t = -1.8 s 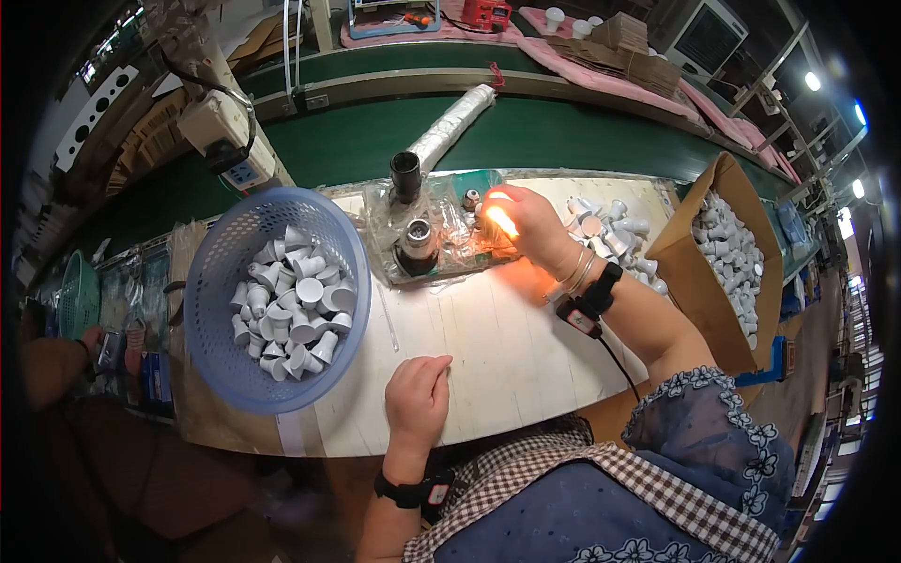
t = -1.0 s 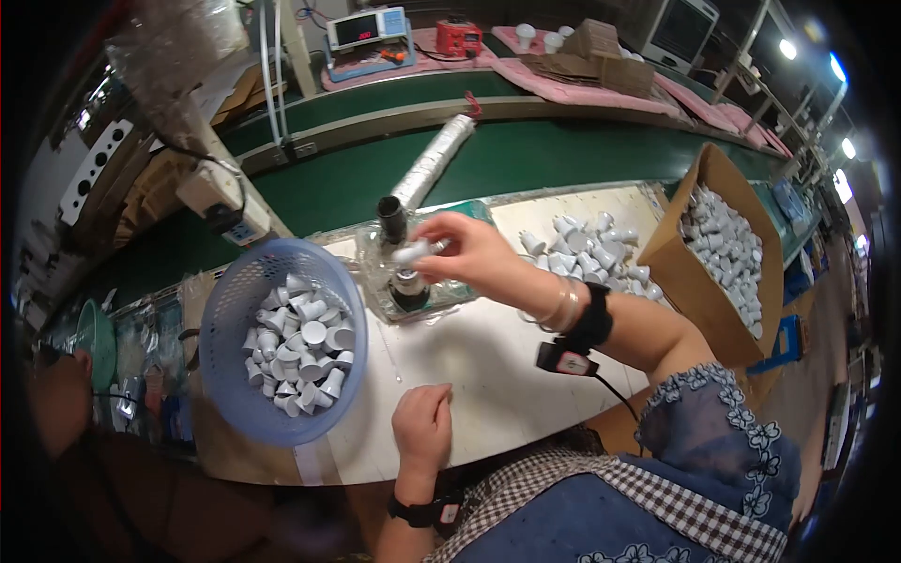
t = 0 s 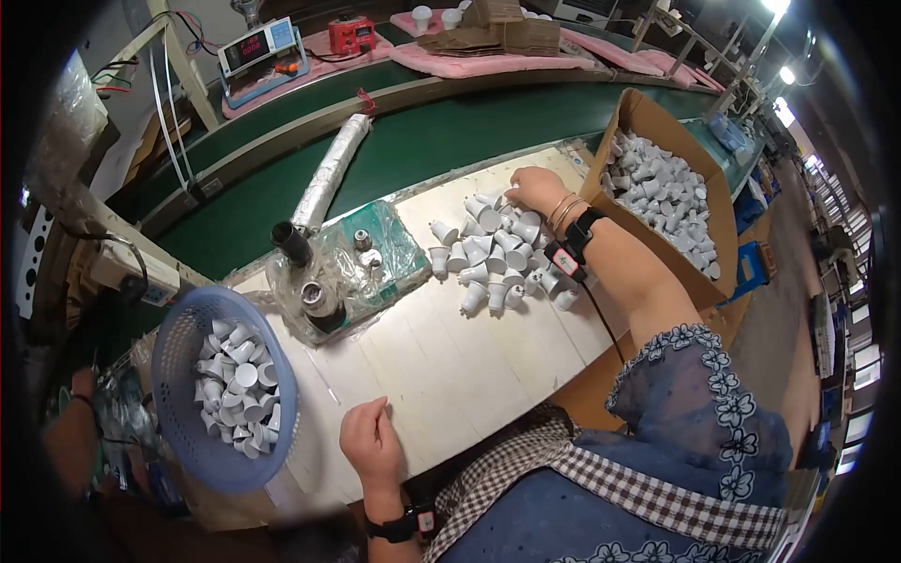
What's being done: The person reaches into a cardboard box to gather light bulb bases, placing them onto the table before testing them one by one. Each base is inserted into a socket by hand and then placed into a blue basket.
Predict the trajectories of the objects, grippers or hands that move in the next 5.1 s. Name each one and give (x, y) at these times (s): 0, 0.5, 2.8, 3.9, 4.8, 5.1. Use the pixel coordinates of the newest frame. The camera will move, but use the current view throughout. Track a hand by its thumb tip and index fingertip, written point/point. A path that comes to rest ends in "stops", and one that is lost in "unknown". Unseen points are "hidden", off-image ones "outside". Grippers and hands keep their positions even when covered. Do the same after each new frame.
white light bulb base: (512, 193) (444, 209) (382, 236) hidden hidden hidden
right hand: (511, 196)/(514, 184) (444, 208)/(433, 189) (365, 248)/(380, 234) (556, 199)/(553, 197) (397, 258)/(396, 237) (381, 257)/(379, 238)

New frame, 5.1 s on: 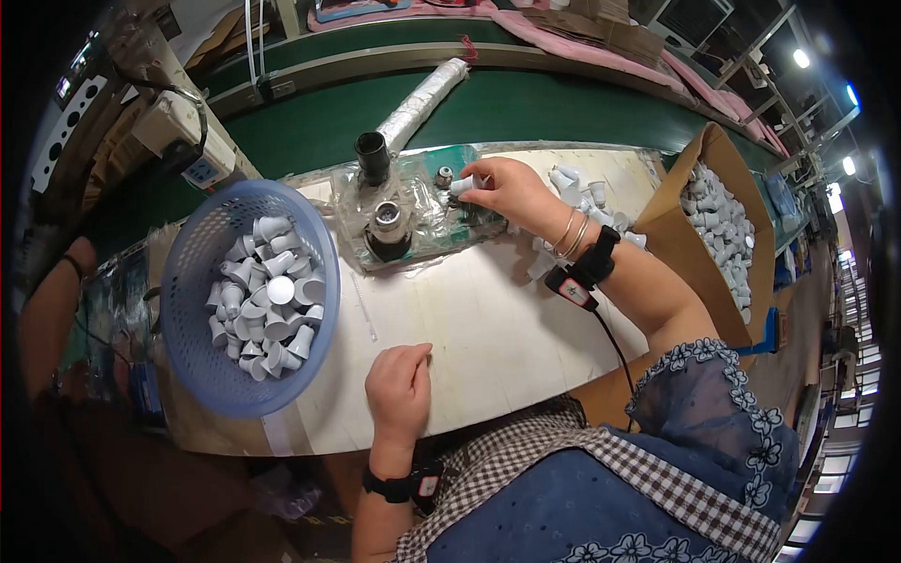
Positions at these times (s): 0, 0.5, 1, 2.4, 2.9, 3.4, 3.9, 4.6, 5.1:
white light bulb base: hidden hidden hidden (508, 176) (468, 191) (471, 184) (469, 183) hidden hidden
right hand: (464, 199)/(465, 180) (453, 193)/(465, 186) (445, 196)/(453, 183) (508, 174)/(493, 166) (464, 187)/(473, 187) (456, 176)/(474, 192) (456, 175)/(472, 191) (458, 178)/(452, 171) (596, 182)/(597, 176)

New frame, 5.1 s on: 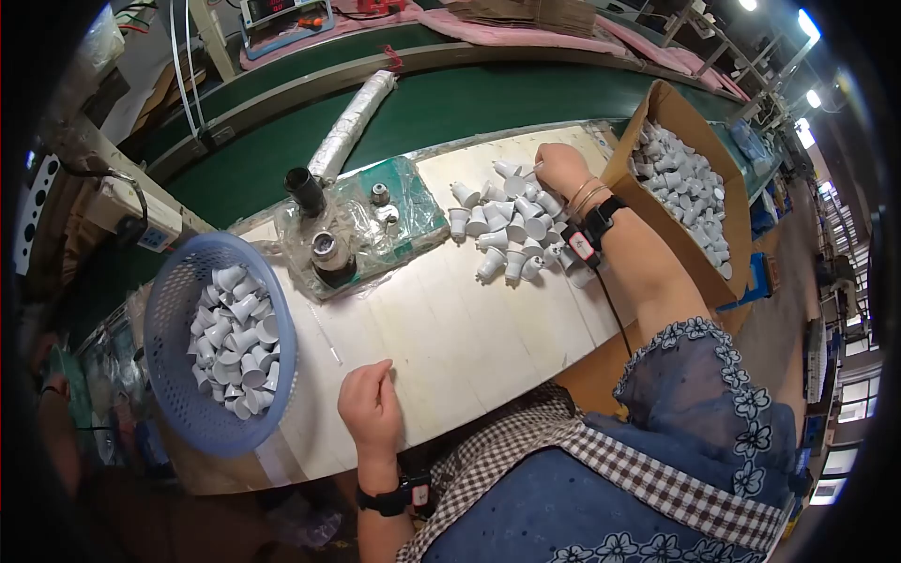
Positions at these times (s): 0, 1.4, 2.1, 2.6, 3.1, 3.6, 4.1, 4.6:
white light bulb base: hidden (404, 186) (216, 280) hidden hidden hidden hidden hidden
white light bulb base: hidden hidden hidden (507, 168) (442, 170) (403, 198) stops
right hand: (541, 166)/(542, 159) (387, 195)/(402, 201) (251, 259)/(248, 236) (508, 175)/(522, 166) (442, 173)/(426, 165) (412, 210)/(399, 191) (397, 204)/(398, 197) (399, 205)/(396, 196)

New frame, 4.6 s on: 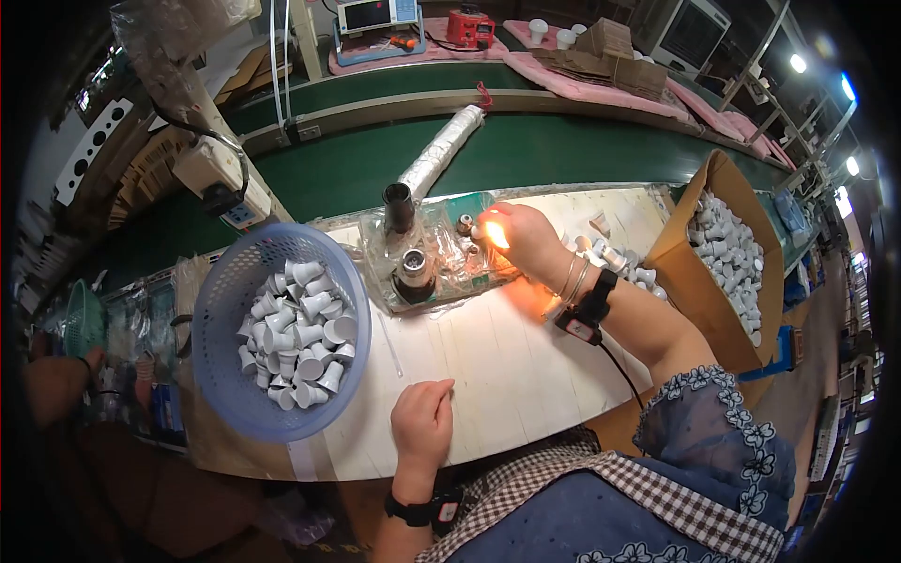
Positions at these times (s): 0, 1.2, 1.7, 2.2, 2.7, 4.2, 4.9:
white light bulb base: (600, 222) hidden (590, 213) (490, 233) (483, 230) hidden hidden
right hand: (485, 238)/(483, 230) (594, 210)/(595, 203) (583, 210)/(583, 200) (492, 246)/(483, 223) (484, 242)/(476, 222) (542, 220)/(542, 216) (550, 246)/(551, 226)

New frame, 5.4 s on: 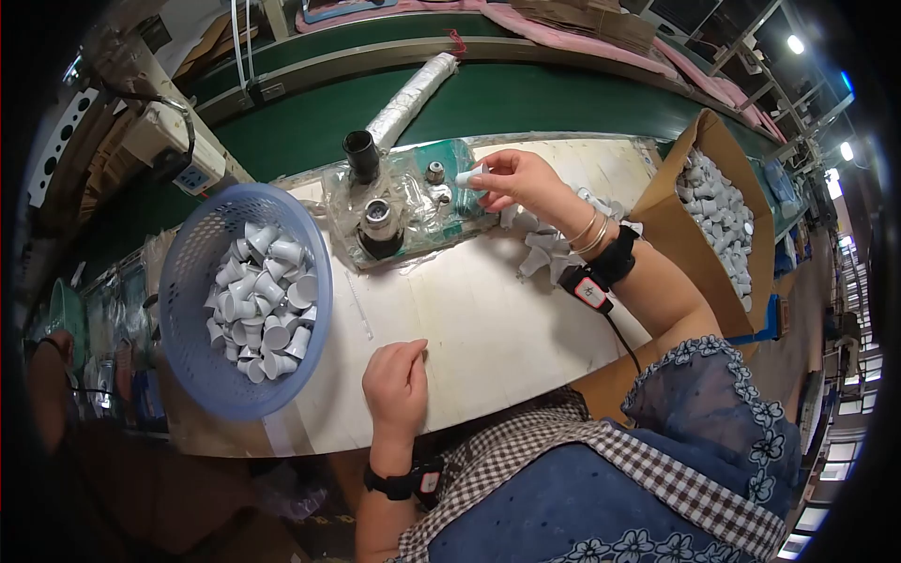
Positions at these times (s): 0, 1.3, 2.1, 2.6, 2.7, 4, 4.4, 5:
white light bulb base: hidden hidden hidden (497, 187) (497, 184) (464, 174) (462, 176) (307, 200)
right hand: (470, 177)/(471, 171) (453, 164)/(463, 185) (463, 162)/(466, 160) (490, 198)/(511, 189) (491, 194)/(512, 191) (456, 184)/(454, 172) (461, 183)/(454, 175) (359, 168)/(350, 153)

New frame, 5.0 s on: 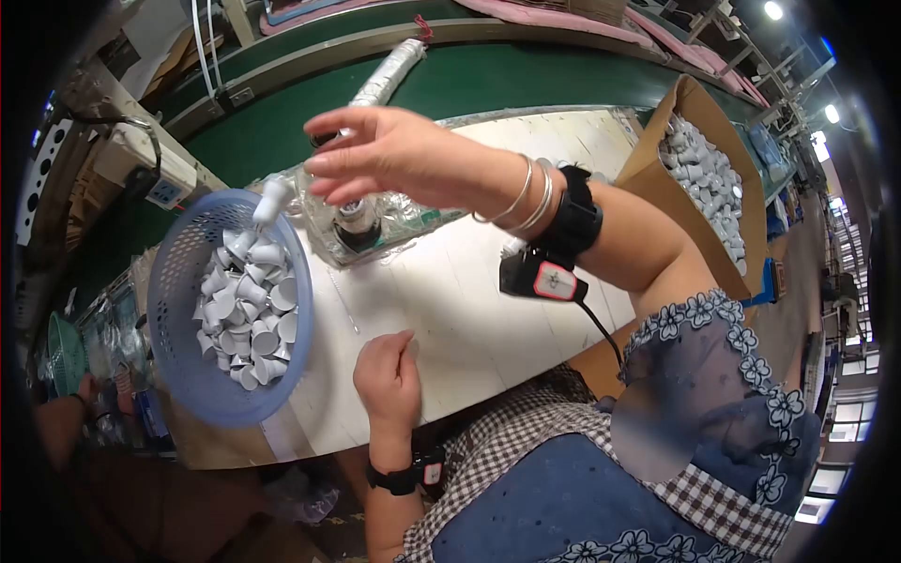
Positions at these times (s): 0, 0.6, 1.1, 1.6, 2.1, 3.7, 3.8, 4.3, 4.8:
white light bulb base: hidden (485, 193) (443, 168) (429, 160) (433, 154) hidden hidden hidden hidden
white light bulb base: hidden hidden hidden hidden hidden hidden hidden (488, 155) (431, 163)
right hand: (320, 160)/(313, 147) (476, 190)/(482, 179) (449, 182)/(440, 159) (428, 175)/(426, 155) (416, 172)/(426, 150) (503, 196)/(491, 192) (504, 188)/(494, 187) (495, 174)/(475, 157) (440, 168)/(430, 151)

